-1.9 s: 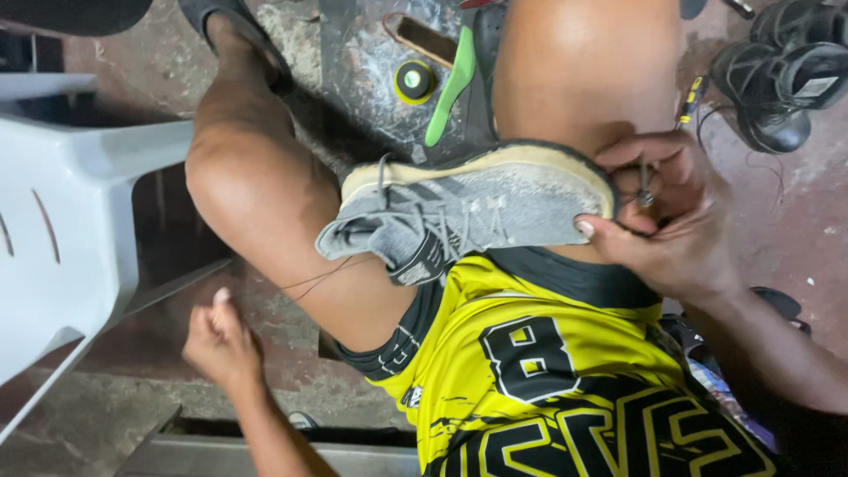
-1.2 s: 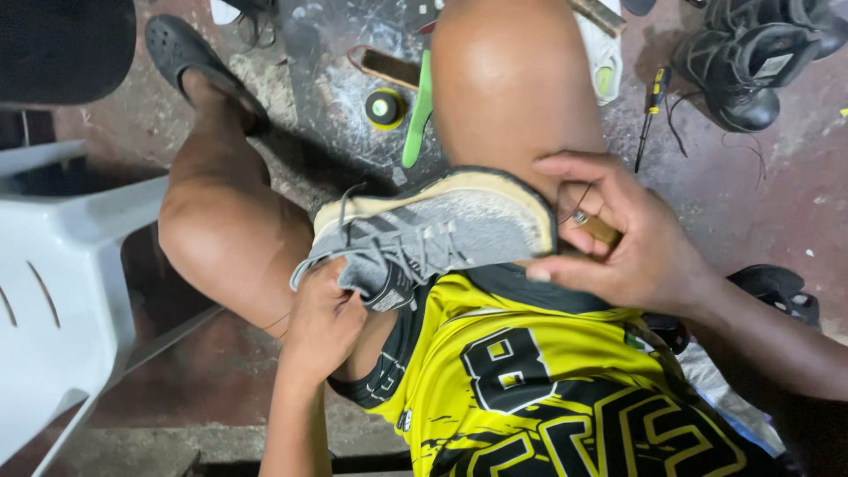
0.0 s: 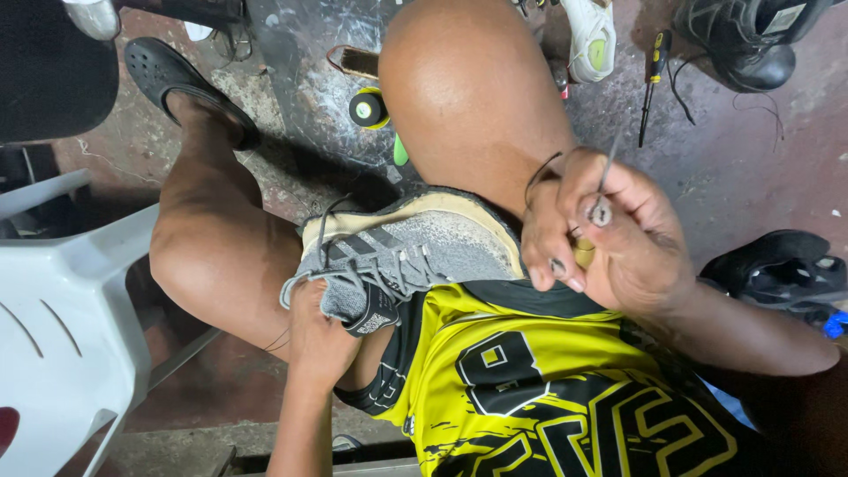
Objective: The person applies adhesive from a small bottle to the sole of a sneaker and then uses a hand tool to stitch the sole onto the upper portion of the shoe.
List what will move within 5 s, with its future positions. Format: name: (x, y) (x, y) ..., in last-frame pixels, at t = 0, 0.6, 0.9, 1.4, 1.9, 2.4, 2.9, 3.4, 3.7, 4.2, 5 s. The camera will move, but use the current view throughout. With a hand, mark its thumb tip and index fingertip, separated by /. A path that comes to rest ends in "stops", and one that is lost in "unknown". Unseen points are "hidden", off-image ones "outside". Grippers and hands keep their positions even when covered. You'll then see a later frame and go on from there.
gray sneaker: (404, 254) (402, 251) (419, 257) (348, 268) (377, 247) (340, 271) (324, 274) (315, 283) (307, 283) (303, 280) (318, 273)
brass-handled stitching awl: (587, 238) (576, 194) (593, 221) (645, 184) (584, 296) (575, 285) (582, 258) (593, 246) (558, 239) (539, 234) (526, 236)
left hand: (372, 293)/(368, 285) (362, 298)/(359, 289) (236, 331)/(217, 334) (542, 306)/(519, 244) (534, 347)/(508, 282) (525, 336)/(493, 266) (507, 312)/(486, 242) (496, 305)/(478, 234) (490, 298)/(470, 232) (482, 292)/(453, 222) (487, 292)/(461, 209)
right hand: (597, 206)/(582, 229) (549, 188)/(564, 213) (584, 178)/(586, 208) (659, 182)/(610, 177) (584, 305)/(541, 281) (583, 297)/(537, 277) (580, 274)/(525, 251) (575, 267)/(525, 249) (571, 268)/(528, 245) (537, 253)/(502, 238) (567, 255)/(525, 234)

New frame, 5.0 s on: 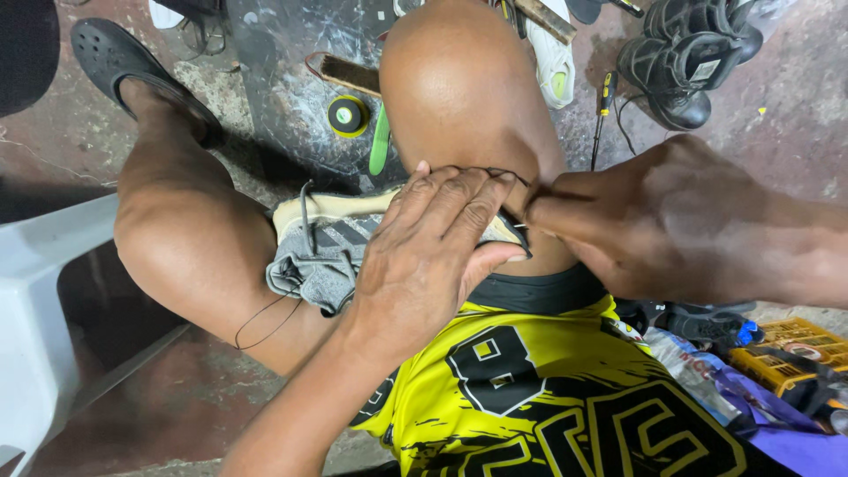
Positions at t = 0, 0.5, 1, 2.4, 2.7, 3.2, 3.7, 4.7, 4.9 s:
gray sneaker: (344, 242) (334, 265) (396, 281) (452, 214) (472, 209) (442, 220) (416, 244) (405, 255) (406, 257)
brass-handled stitching awl: (527, 225) (548, 226) (576, 227) (673, 174) (673, 174) (673, 174) (673, 174) (560, 206) (553, 209)
black stitching thread: (261, 325) (261, 325) (261, 325) (252, 377) (280, 314) (269, 335) hidden hidden hidden
left hand: (517, 261)/(501, 178) (513, 271)/(488, 200) (224, 330)/(197, 303) (380, 335)/(375, 324) (369, 319)/(372, 312) (400, 322)/(387, 314) (401, 287)/(395, 280) (393, 273)/(392, 265) (392, 271)/(391, 263)
right hand: (583, 231)/(544, 213) (524, 255)/(516, 229) (525, 349)/(493, 282) (443, 311)/(423, 303) (435, 320)/(414, 309) (438, 355)/(429, 340) (501, 380)/(448, 363) (644, 251)/(589, 214) (609, 225)/(579, 202)

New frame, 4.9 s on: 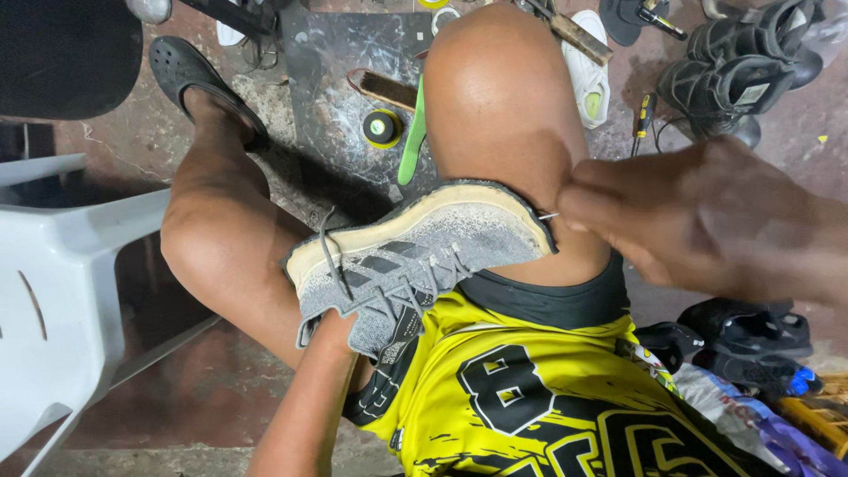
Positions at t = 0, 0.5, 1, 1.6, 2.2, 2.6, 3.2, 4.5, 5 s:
gray sneaker: (417, 258) (419, 250) (418, 251) (419, 237) (427, 243) (428, 247) (426, 243) (463, 224) (463, 224)
brass-handled stitching awl: (553, 216) (558, 203) hidden hidden (591, 188) (568, 211) (676, 159) (650, 186) (718, 163)
black stitching thread: hidden hidden hidden hidden hidden hidden (573, 199) (581, 217) (610, 244)
left hand: (403, 271)/(403, 263) (399, 277)/(401, 267) (397, 273)/(401, 264) (393, 273)/(397, 263) (385, 272)/(391, 261) (382, 269)/(390, 258) (367, 303)/(381, 288) (558, 203)/(549, 137) (609, 256)/(641, 143)
right hand: (612, 236)/(580, 211) (614, 221)/(573, 201) (608, 229)/(569, 213) (601, 211)/(596, 191) (594, 218)/(622, 177) (621, 220)/(594, 195) (632, 194)/(693, 155) (643, 218)/(625, 231) (666, 197)/(661, 210)

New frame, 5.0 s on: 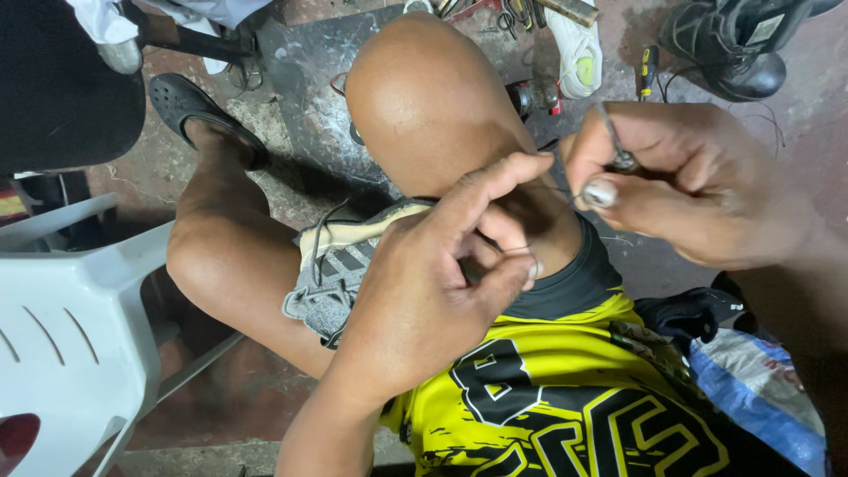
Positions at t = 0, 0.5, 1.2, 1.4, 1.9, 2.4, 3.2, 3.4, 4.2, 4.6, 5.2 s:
gray sneaker: (355, 261) (355, 261) (355, 261) (355, 261) (396, 267) (393, 264) (397, 264) (404, 265) (400, 267) (402, 264) (408, 267)
brass-handled stitching awl: (623, 160) (606, 193) (587, 232) (583, 226) (563, 234) (553, 218) (550, 232) (573, 238) (576, 234) (555, 248) (520, 217)
black stitching thread: (537, 252) (517, 250) (547, 228) (542, 228) (566, 211) (319, 329) (301, 349) (287, 346) (279, 353) (281, 346) (295, 356)
left hand: (531, 267)/(539, 151) (538, 277)/(484, 103) (469, 263)/(465, 201) (273, 322)/(285, 316) (382, 314)/(370, 307) (220, 367)/(237, 401) (371, 315)/(373, 303) (364, 308)/(363, 295) (350, 302)/(343, 290) (373, 310)/(375, 303) (377, 294)/(363, 295)
right hand: (590, 197)/(590, 209) (594, 108)/(607, 73) (576, 232)/(535, 193) (563, 262)/(527, 198) (502, 273)/(489, 202) (504, 255)/(497, 198) (502, 279)/(486, 206) (536, 307)/(517, 158) (531, 257)/(546, 252) (550, 254)/(549, 272) (495, 183)/(511, 201)

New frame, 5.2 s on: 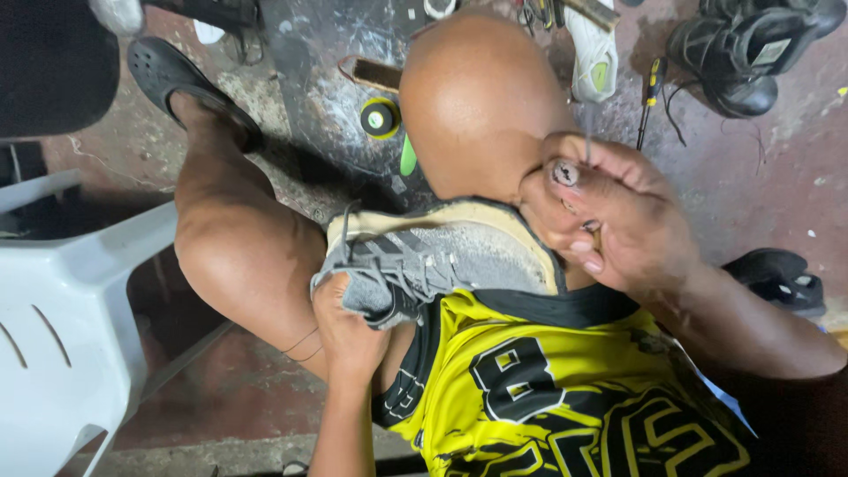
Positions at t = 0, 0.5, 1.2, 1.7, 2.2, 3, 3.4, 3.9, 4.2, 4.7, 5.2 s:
gray sneaker: (435, 258) (442, 253) (494, 280) (458, 295) (448, 284) (338, 276) (332, 273) (332, 275) (332, 276) (336, 287) (381, 331)
brass-handled stitching awl: (590, 212) (625, 205) (672, 250) (619, 317) (600, 308) (562, 267) (535, 267) hidden hidden hidden hidden
black stitching thread: (301, 347) (289, 331) (272, 310) stops
left hand: (399, 285)/(385, 286) (354, 305)/(362, 303) (549, 316)/(548, 253) (533, 338)/(527, 282) (527, 324)/(522, 267) (508, 302)/(502, 237) (503, 288)/(501, 223) (500, 287)/(496, 218) (496, 284)/(487, 217) (494, 282)/(485, 220) (303, 323)/(262, 281)
right hand: (566, 176)/(580, 196) (583, 152)/(574, 164) (637, 242)/(603, 218) (594, 300)/(554, 287) (592, 293)/(541, 279) (582, 265)/(535, 239) (568, 261)/(540, 238) (579, 258)/(529, 230) (566, 259)/(534, 236) (548, 257)/(504, 239) (555, 263)/(548, 242)

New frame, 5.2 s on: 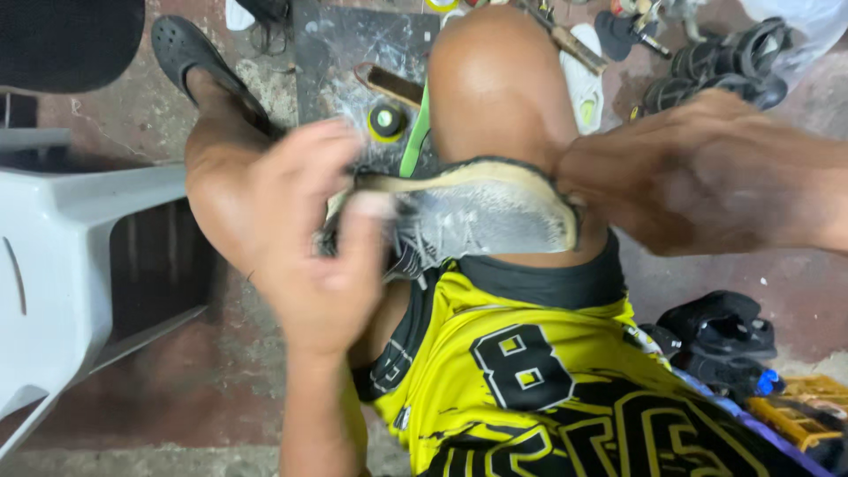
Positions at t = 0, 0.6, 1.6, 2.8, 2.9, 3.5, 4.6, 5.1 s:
gray sneaker: (450, 219) (457, 177) (489, 185) (475, 217) (464, 227) (453, 255) (452, 245) (449, 251)
brass-handled stitching awl: hidden (674, 141) (674, 141) (674, 141) (674, 141) (593, 189) hidden hidden
black stitching thread: (287, 257) (289, 257) (322, 279) (292, 303) (289, 300) (282, 313) stops
left hand: (377, 202)/(354, 147) (370, 260)/(343, 249) (421, 254)/(412, 251) (434, 275)/(430, 263) (429, 277)/(427, 263) (413, 294)/(419, 276) (413, 278)/(422, 262) (400, 288)/(405, 274)
right hand: (595, 204)/(590, 185) (450, 259)/(395, 239) (478, 264)/(458, 250) (449, 309)/(441, 294) (485, 310)/(455, 277) (673, 209)/(607, 193) (626, 219)/(595, 195) (629, 210)/(599, 181)

